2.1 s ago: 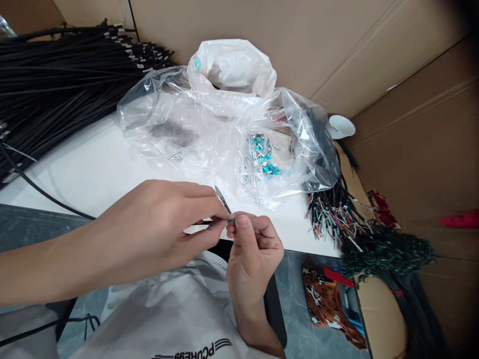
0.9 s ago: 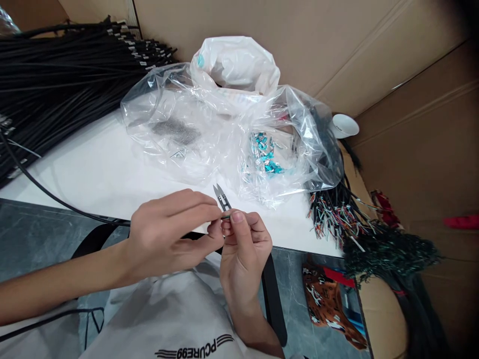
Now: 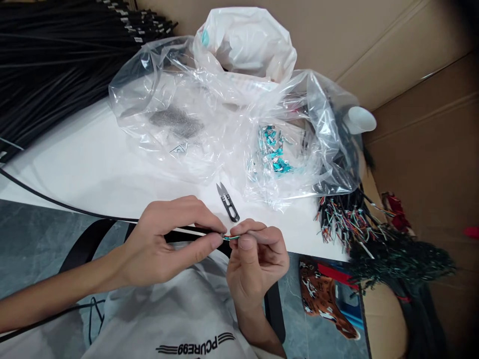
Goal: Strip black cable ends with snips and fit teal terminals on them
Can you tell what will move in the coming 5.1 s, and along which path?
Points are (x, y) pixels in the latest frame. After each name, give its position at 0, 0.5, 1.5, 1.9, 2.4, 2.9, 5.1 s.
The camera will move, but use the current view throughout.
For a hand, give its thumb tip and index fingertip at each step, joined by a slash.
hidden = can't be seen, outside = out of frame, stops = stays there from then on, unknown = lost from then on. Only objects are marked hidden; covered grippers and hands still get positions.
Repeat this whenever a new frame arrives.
black thread snips: (228, 203) (228, 203) (230, 200) (228, 217) (226, 214) (226, 214) (222, 220)
left hand: (216, 232)/(227, 236) (218, 233)/(219, 246) (196, 218)/(202, 220) (195, 217)/(185, 213) (193, 218)/(182, 212) stops
right hand: (243, 233)/(248, 241) (239, 238)/(248, 248) (231, 206)/(229, 203) (229, 223)/(225, 221) (228, 218)/(225, 222) (228, 219)/(226, 222) (221, 224)/(220, 225)

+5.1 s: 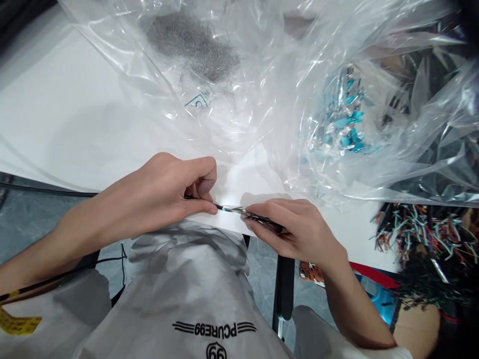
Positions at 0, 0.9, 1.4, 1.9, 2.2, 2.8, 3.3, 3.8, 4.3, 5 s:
black cable: (67, 193) (65, 194) (63, 193) (61, 191) (57, 191) (55, 192) (31, 197) (38, 207) (50, 218) (55, 225)
black thread snips: (254, 216) (253, 218) (246, 216) (242, 211) (239, 213) (270, 190) (291, 232) stops
left hand: (214, 207)/(195, 198) (209, 205)/(197, 200) (209, 206)/(196, 200) (209, 203)/(192, 199) (209, 202)/(192, 198) (206, 196)/(194, 201) (219, 203)/(202, 228) (212, 225)/(214, 237) (236, 219)/(229, 232) (257, 199)/(220, 218)
right hand: (250, 220)/(248, 220) (238, 199)/(266, 240) (237, 206)/(267, 235) (238, 208)/(265, 233) (232, 206)/(263, 234) (266, 193)/(271, 202) (267, 205)/(259, 198) (258, 202)/(257, 214) (276, 206)/(274, 221) (281, 206)/(280, 226)

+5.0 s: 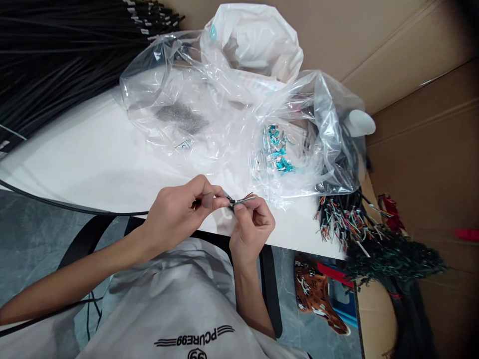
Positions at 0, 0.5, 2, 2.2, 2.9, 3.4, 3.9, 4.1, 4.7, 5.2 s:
black cable: (105, 212) (103, 212) (106, 206) (110, 208) (107, 213) (109, 215) (109, 214) (109, 213) (109, 215) (103, 223)
left hand: (223, 198)/(201, 208) (222, 193)/(191, 193) (234, 199)/(203, 200) (233, 200)/(203, 201) (232, 201)/(209, 204) (228, 204)/(213, 207) (227, 201)/(215, 210) (231, 200)/(213, 225) (227, 203)/(217, 220) (230, 200)/(202, 195)
right hand: (238, 203)/(240, 216) (305, 171)/(302, 174) (260, 210)/(267, 201) (261, 213)/(273, 202) (244, 221)/(244, 219) (240, 222)/(237, 222) (246, 215)/(250, 212) (258, 212)/(254, 217) (246, 207)/(245, 215) (240, 214)/(240, 219)

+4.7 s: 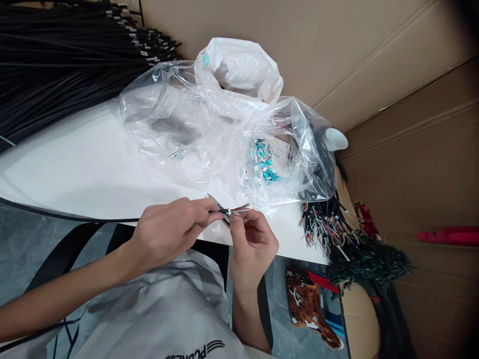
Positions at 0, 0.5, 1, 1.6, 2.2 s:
black cable: (101, 219) (94, 227) (109, 222) (111, 215) hidden
left hand: (216, 209)/(206, 226) (219, 206)/(193, 201) (224, 202)/(190, 200) (223, 202)/(193, 216) unknown
right hand: (234, 213)/(233, 221) (229, 220)/(229, 224) (235, 208)/(237, 217) (237, 212)/(238, 218) (285, 193)/(281, 197)

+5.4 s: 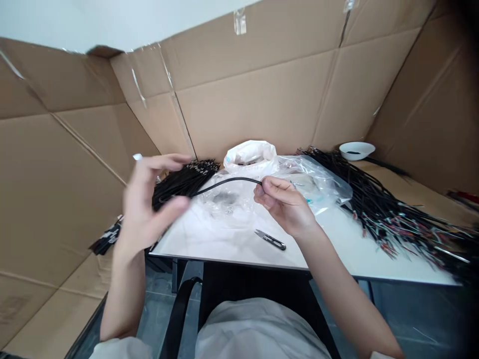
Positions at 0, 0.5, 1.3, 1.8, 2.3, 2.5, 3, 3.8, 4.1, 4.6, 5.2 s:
black cable: (217, 183) (126, 173) (68, 124) (152, 188) (160, 197) (161, 193) (162, 193) (159, 190) stops
left hand: (194, 203)/(179, 168) (69, 102)/(101, 116) (72, 106)/(98, 108) (173, 178)/(187, 188) (215, 197)/(215, 203) (218, 199)/(222, 203) (219, 202)/(221, 207) (211, 206)/(209, 214) (212, 206)/(210, 216) (215, 207)/(215, 215) (215, 213)/(213, 221)
right hand: (261, 179)/(268, 196) (211, 167)/(213, 168) (210, 198)/(206, 206) (210, 196)/(213, 204) (217, 196)/(215, 215) (216, 203)/(219, 220) (219, 201)/(219, 210) (221, 209)/(224, 213) (223, 209)/(223, 213) (216, 211)/(217, 214) (213, 214)/(215, 216)

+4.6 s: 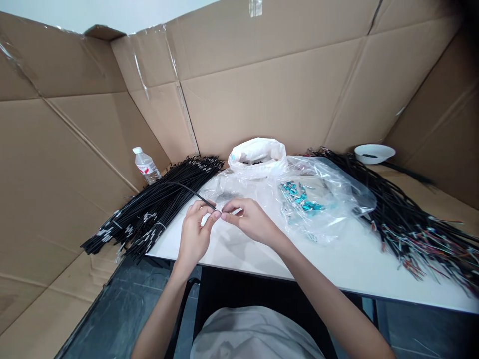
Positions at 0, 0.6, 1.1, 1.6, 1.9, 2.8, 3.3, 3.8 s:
left hand: (219, 211)/(219, 219) (218, 217)/(216, 225) (213, 220)/(213, 228) (208, 216)/(209, 219) (207, 221)/(208, 225) (206, 226)/(208, 231) (208, 222)/(210, 226) (204, 226)/(205, 229)
right hand: (219, 215)/(221, 219) (216, 218)/(218, 221) (217, 219)/(219, 219) (210, 216)/(216, 218) (211, 216)/(215, 218) (207, 222)/(209, 224) stops

